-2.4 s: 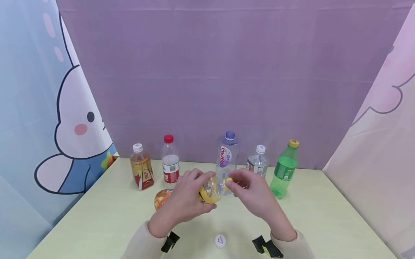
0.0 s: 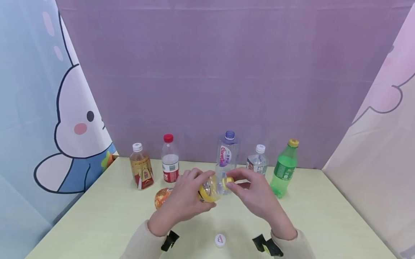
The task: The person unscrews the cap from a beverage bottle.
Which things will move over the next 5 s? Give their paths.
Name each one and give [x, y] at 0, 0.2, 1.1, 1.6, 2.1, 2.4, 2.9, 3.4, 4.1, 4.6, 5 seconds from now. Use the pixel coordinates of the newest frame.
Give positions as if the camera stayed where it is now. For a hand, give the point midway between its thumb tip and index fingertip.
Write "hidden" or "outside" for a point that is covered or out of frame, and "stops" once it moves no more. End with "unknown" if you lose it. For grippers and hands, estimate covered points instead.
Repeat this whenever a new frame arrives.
yellow-labeled juice bottle: [191, 192] [191, 192] [189, 190] [184, 186] [186, 183] [189, 181] [192, 178] [194, 174] [197, 171] [198, 170] [199, 168]
yellow bottle cap: [229, 182] [228, 181] [231, 179] [231, 190] [238, 210] [237, 226] [235, 244] stops
left hand: [214, 190] [214, 189] [211, 187] [204, 179] [200, 171] [198, 167] [199, 161] [198, 158] stops
right hand: [225, 181] [225, 180] [227, 179] [229, 191] [233, 213] [233, 230] [232, 247] [232, 244] [240, 211] [253, 183] [258, 162]

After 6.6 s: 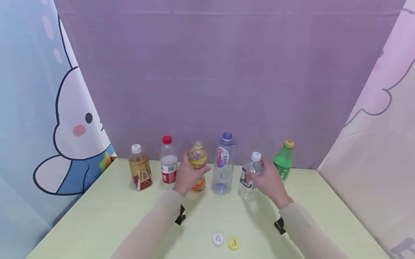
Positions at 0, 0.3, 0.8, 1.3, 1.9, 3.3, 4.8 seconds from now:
clear bottle with blue portrait label: [250, 176] [248, 178] [245, 179] [233, 180] [220, 184] [212, 186] [212, 193]
white bottle cap: [256, 156] [254, 157] [256, 156] [251, 158] [240, 159] [234, 164] [238, 182]
left hand: [198, 158] [194, 157] [192, 160] [208, 174] [217, 187] [211, 190] [207, 197]
right hand: [252, 166] [251, 167] [248, 168] [240, 170] [230, 174] [233, 174] [236, 179]

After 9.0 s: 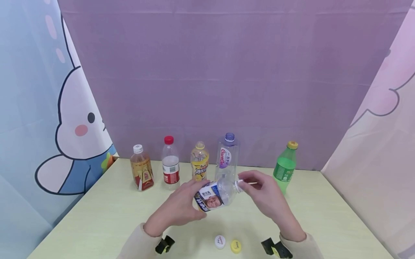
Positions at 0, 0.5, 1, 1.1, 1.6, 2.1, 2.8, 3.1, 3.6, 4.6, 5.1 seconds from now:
clear bottle with blue portrait label: [213, 196] [212, 197] [213, 197] [213, 197] [213, 196] [213, 197] [213, 196] [213, 196] [211, 194] [202, 179] [203, 179]
white bottle cap: [239, 186] [240, 186] [240, 187] [240, 186] [240, 185] [240, 187] [241, 185] [240, 185] [243, 180] [221, 205] [219, 216]
left hand: [206, 198] [206, 199] [207, 199] [207, 199] [207, 198] [207, 199] [207, 198] [207, 198] [205, 196] [197, 184] [198, 184]
right hand: [238, 181] [239, 185] [239, 184] [239, 182] [238, 183] [239, 182] [239, 184] [238, 183] [240, 180] [218, 207] [217, 220]

